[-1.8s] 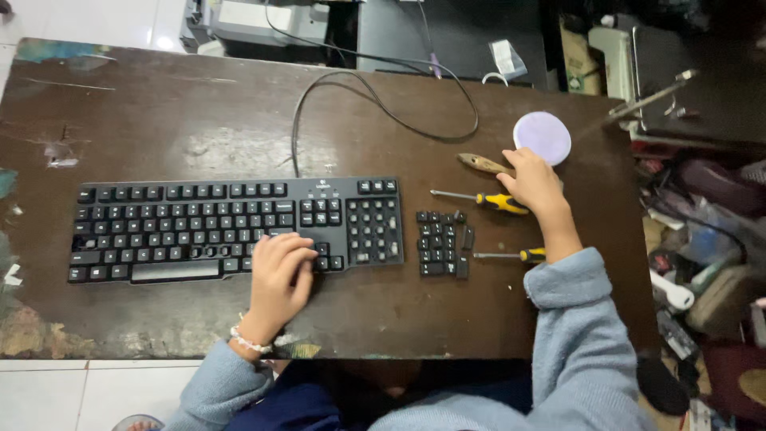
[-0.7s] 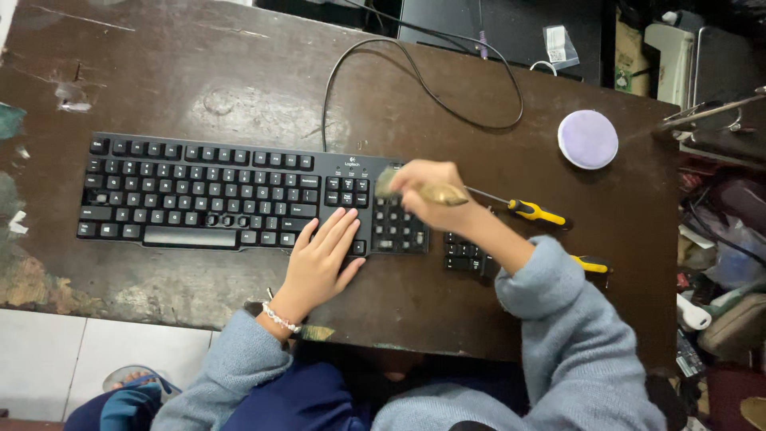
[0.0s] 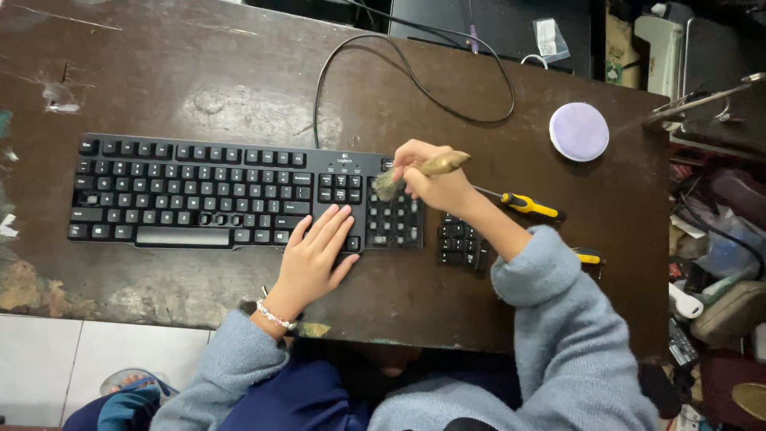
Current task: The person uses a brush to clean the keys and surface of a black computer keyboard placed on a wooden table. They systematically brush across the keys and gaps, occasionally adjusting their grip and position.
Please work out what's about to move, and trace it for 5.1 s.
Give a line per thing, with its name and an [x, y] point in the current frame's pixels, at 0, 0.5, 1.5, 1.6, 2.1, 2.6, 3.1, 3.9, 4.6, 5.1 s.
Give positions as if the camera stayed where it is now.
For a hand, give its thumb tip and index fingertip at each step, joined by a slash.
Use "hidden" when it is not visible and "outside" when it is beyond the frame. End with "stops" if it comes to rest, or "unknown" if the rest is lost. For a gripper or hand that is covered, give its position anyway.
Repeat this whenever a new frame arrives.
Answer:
wooden-handled paintbrush: [421, 170] [434, 193] [437, 204] [431, 209] [415, 217] [403, 198] [386, 230] [408, 200] [405, 164] [411, 173]
right hand: [407, 172]/[395, 172] [417, 196]/[405, 195] [428, 206]/[415, 198] [412, 208]/[401, 197] [392, 215]/[383, 216] [384, 199]/[376, 204] [372, 245]/[363, 254] [396, 210]/[387, 215] [392, 161]/[384, 168] [406, 171]/[397, 175]

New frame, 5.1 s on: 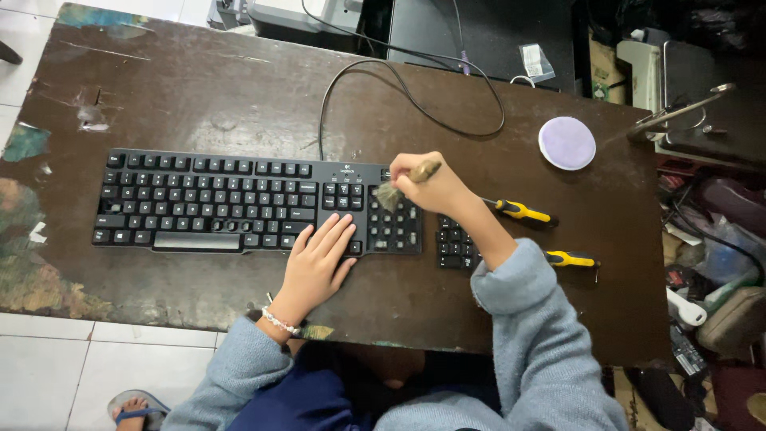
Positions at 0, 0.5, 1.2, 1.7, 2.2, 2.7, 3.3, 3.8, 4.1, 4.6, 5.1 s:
wooden-handled paintbrush: [407, 181] [412, 182] [444, 205] [443, 240] [418, 178] [396, 225] [402, 228] [414, 176] [408, 177] [411, 217] [443, 206]
right hand: [402, 178]/[394, 183] [403, 185]/[395, 183] [429, 210]/[419, 215] [434, 252]/[409, 249] [399, 175]/[385, 173] [388, 240]/[371, 246] [388, 243]/[375, 254] [400, 172]/[384, 171] [392, 173]/[379, 176] [389, 223]/[387, 229] [418, 208]/[419, 225]

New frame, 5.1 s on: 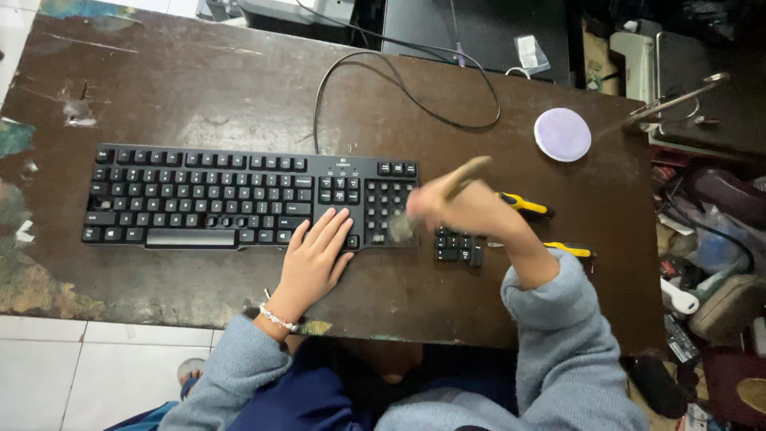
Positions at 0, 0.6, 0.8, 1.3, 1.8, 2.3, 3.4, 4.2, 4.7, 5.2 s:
wooden-handled paintbrush: [440, 198] [422, 226] [433, 195] [396, 243] [411, 243] [415, 192] [401, 230] [426, 211] [419, 192] [436, 202]
right hand: [416, 200]/[417, 218] [401, 232]/[411, 245] [409, 187]/[398, 192] [365, 249]/[362, 251] [382, 262]/[377, 264] [384, 192]/[377, 197] [377, 243]/[371, 250] [400, 220]/[392, 224] [397, 186]/[385, 182] [414, 205]/[407, 194]

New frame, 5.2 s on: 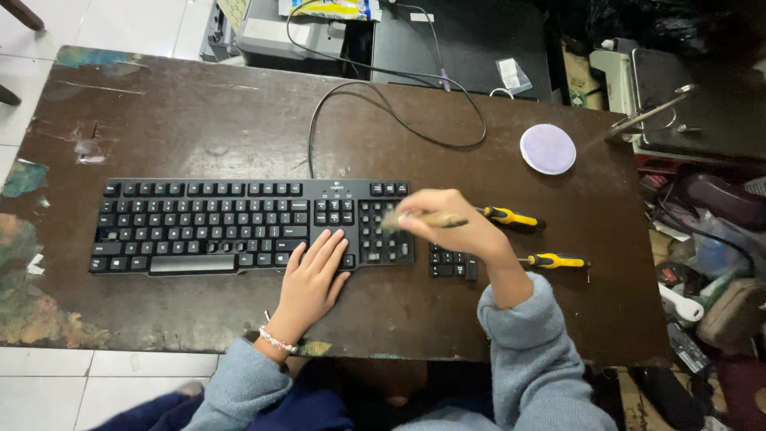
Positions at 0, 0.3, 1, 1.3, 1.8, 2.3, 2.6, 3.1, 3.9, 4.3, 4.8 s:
wooden-handled paintbrush: [424, 220] [451, 193] [410, 215] [411, 218] [420, 211] [417, 192] [436, 201] [406, 201] [399, 204] [407, 201] [391, 215]
right hand: [403, 224]/[395, 213] [423, 189]/[418, 191] [402, 217]/[401, 216] [406, 227]/[403, 224] [417, 215]/[410, 216] [410, 196]/[403, 193] [427, 205]/[424, 204] [399, 208]/[392, 204] [389, 209]/[380, 205] [394, 206]/[387, 204] [376, 223]/[369, 225]

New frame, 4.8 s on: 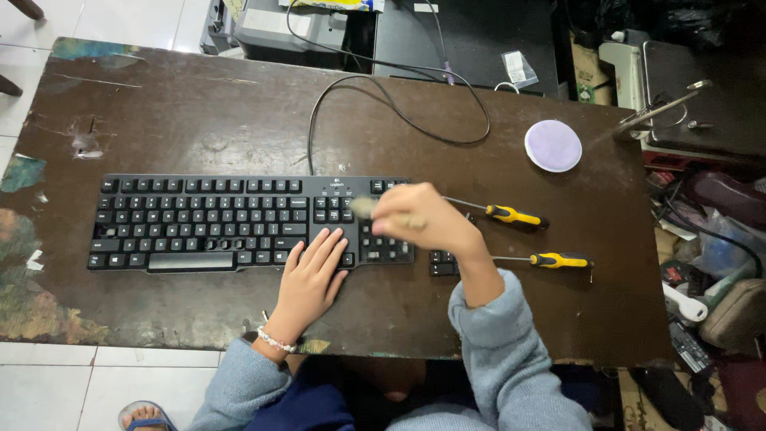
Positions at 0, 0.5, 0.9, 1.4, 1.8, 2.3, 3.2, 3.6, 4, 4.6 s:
wooden-handled paintbrush: [390, 215] [392, 198] [393, 225] [402, 201] [393, 217] [430, 191] [423, 189] [429, 195] [419, 198] [415, 237]
left hand: [346, 271]/[346, 241] [345, 271]/[346, 240] [346, 271]/[347, 240] [344, 271]/[345, 241] [345, 271]/[346, 241] [346, 271]/[345, 240] [345, 270]/[346, 241] [345, 271]/[346, 240] [345, 271]/[345, 241] [331, 220]/[334, 204]
right hand: [374, 224]/[367, 225] [372, 196]/[374, 201] [373, 224]/[377, 235] [389, 193]/[387, 203] [376, 212]/[375, 224] [416, 178]/[415, 193] [407, 184]/[403, 187] [409, 191]/[407, 197] [398, 199]/[397, 199] [395, 242]/[385, 240]

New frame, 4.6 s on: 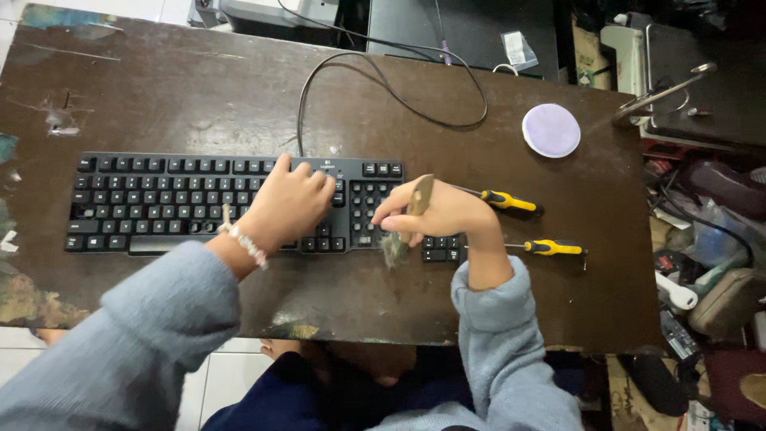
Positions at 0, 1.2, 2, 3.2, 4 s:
wooden-handled paintbrush: [409, 220] [440, 226] [468, 212] [418, 238] [463, 210]
black computer keyboard: [236, 205] [250, 240] stops
left hand: [322, 202]/[325, 186] [346, 208]/[336, 181] stops
right hand: [388, 225]/[378, 222] [415, 224]/[410, 214] [469, 205]/[466, 173] [420, 233]/[400, 205] [450, 203]/[455, 173]

